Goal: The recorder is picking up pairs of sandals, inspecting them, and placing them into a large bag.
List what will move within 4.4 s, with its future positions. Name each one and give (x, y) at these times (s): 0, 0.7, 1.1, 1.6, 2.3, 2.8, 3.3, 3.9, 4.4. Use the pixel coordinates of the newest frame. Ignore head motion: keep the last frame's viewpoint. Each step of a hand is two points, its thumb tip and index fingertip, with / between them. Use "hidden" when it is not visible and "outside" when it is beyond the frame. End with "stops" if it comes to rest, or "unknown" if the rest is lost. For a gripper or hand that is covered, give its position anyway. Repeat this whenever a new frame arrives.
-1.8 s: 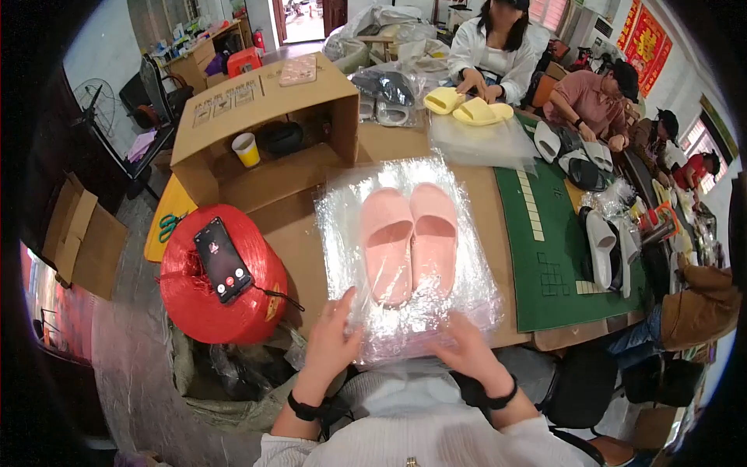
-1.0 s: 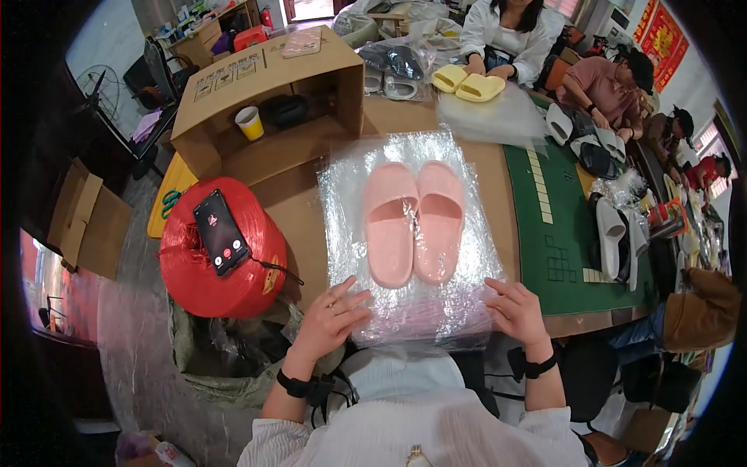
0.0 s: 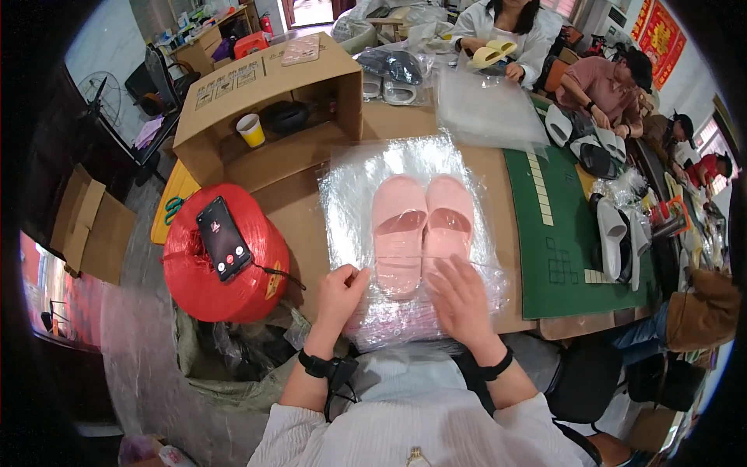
pair of pink sandals: (423, 233) (424, 232) (423, 233) (430, 225) (497, 249) (366, 398) (209, 371) (303, 375) (296, 378)
clear plastic bag: (420, 231) (421, 230) (420, 230) (426, 222) (496, 250) (366, 398) (208, 368) (303, 375) (296, 378)
left hand: (364, 272)/(357, 281) (408, 292)/(401, 257) (401, 280)/(358, 245) (406, 273)/(383, 243) (430, 321)/(433, 288) (291, 405)/(302, 368) (187, 395)/(182, 379) (278, 356)/(278, 353) (265, 363)/(260, 355)
right hand: (441, 296)/(439, 271) (446, 284)/(464, 253) (443, 284)/(463, 252) (444, 283)/(466, 251) (491, 299)/(504, 292) (404, 357)/(396, 336) (333, 380)/(312, 375) (346, 401)/(331, 404) (346, 390)/(324, 386)

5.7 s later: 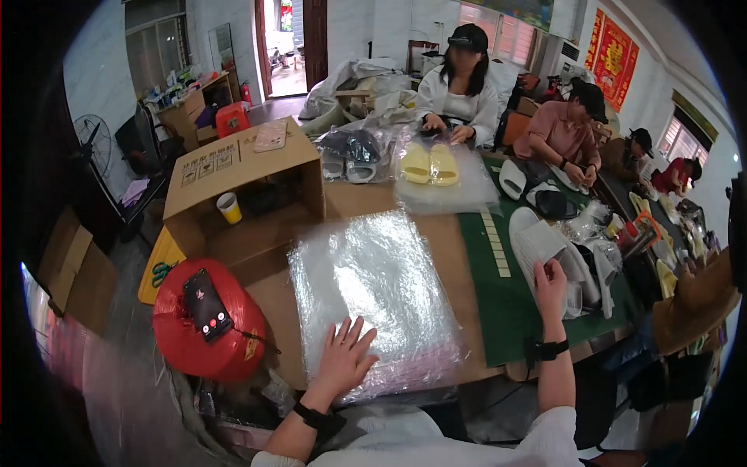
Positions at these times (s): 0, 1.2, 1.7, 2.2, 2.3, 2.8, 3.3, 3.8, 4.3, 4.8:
pair of light grey sandals: (551, 259) (475, 294) (488, 286) (386, 318) (386, 317) (454, 312) (460, 383) (427, 378) (373, 300) (369, 298)
right hand: (538, 263)/(541, 269) (475, 296)/(485, 291) (501, 280)/(505, 281) (394, 324)/(402, 312) (399, 320)/(407, 310) (472, 313)/(479, 318) (477, 394)/(475, 376) (430, 387)/(435, 380) (382, 305)/(389, 303) (385, 354)/(387, 338)

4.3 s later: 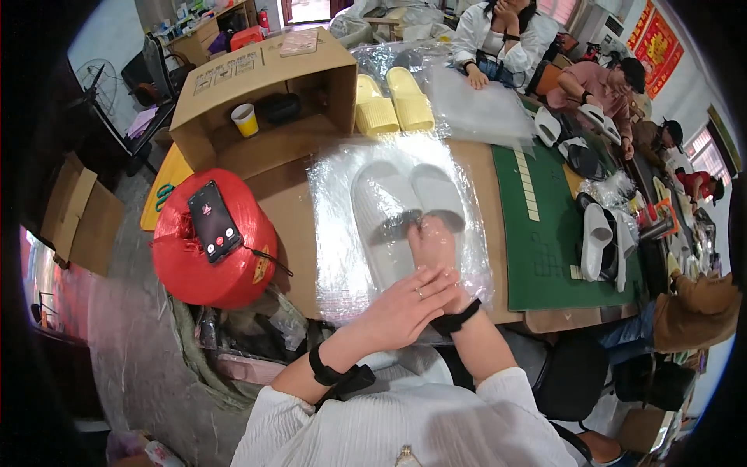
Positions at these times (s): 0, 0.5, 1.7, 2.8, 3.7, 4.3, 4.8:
pair of light grey sandals: (406, 222) (404, 218) (404, 218) (404, 217) (404, 215) (411, 207) (446, 212)
clear plastic bag: (403, 228) (399, 234) (401, 229) (401, 216) (400, 213) (407, 204) (448, 211)
left hand: (437, 313)/(458, 287) (357, 292)/(352, 251) (343, 313)/(348, 297) (397, 296)/(402, 265) (383, 280)/(362, 243) (392, 257)/(365, 226) (398, 282)/(401, 252)
right hand: (412, 229)/(420, 228) (412, 283)/(416, 266) (487, 282)/(477, 290) (473, 262)/(475, 268) (431, 278)/(445, 245) (434, 277)/(447, 245) (460, 292)/(491, 259)

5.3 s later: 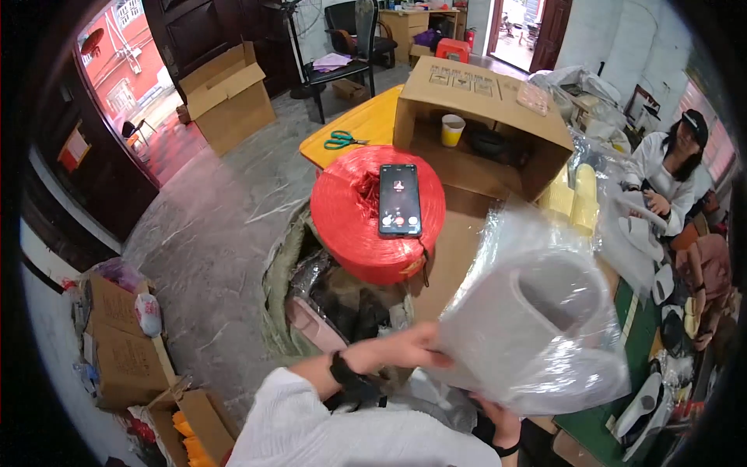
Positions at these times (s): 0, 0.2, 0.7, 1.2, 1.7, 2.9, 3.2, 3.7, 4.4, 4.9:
pair of light grey sandals: (537, 333) (410, 335) (319, 313) (349, 318) hidden hidden hidden hidden (364, 308) (364, 308)
clear plastic bag: (537, 327) (414, 335) (318, 316) (347, 318) hidden hidden hidden hidden (364, 308) (364, 308)
pair of light grey sandals: (645, 414) (645, 414) (645, 414) (645, 414) (645, 414) (645, 414) (635, 421) (662, 369) (559, 316) (563, 314)
left hand: (447, 368)/(469, 346) (326, 343)/(344, 323) (296, 296)/(302, 285) (362, 320)/(350, 310) (507, 352)/(538, 316) (500, 346)/(518, 313) (501, 348)/(516, 313) unknown
right hand: (491, 392)/(499, 377) (488, 377)/(493, 363) (500, 362)/(504, 357) (503, 372)/(508, 365) unknown

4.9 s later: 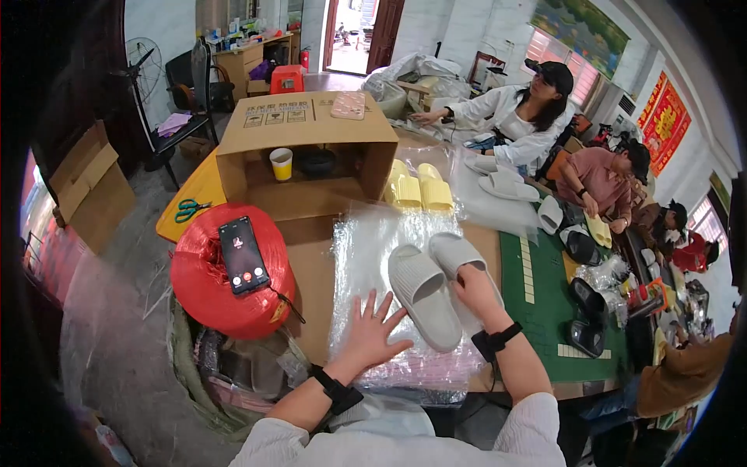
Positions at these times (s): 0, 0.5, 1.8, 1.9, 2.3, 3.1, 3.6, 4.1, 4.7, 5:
pair of light grey sandals: (444, 287) (450, 283) (423, 321) (440, 321) (507, 354) (507, 365) (465, 377) (489, 383) stops
left hand: (410, 344)/(404, 310) (412, 343)/(409, 308) (401, 351)/(397, 315) (404, 352)/(398, 313) (409, 348)/(402, 307) (397, 347)/(401, 327) (395, 334)/(400, 325) (387, 321)/(396, 320) (399, 348)/(402, 332) (389, 319)/(393, 319)
right hand: (455, 283)/(460, 279) (455, 282)/(465, 285) (426, 323)/(438, 327) (444, 322)/(452, 329) (516, 364)/(517, 366) (509, 380)/(515, 371) (474, 398)/(476, 378) (492, 398)/(499, 387) stops

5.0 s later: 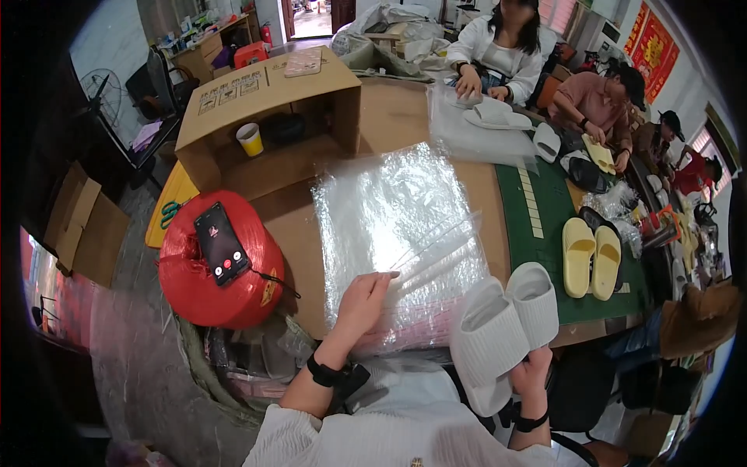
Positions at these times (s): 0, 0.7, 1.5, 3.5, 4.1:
pair of light grey sandals: (502, 330) (501, 332) (466, 329) (403, 229) (405, 233)
left hand: (386, 276)/(392, 274) (388, 279)/(397, 276) (403, 294)/(412, 277) (342, 300)/(337, 290) (328, 292)/(336, 285)
right hand: (510, 349)/(515, 330) (508, 350)/(513, 332) (471, 342)/(483, 344) (468, 289)/(470, 295) (496, 262)/(492, 259)

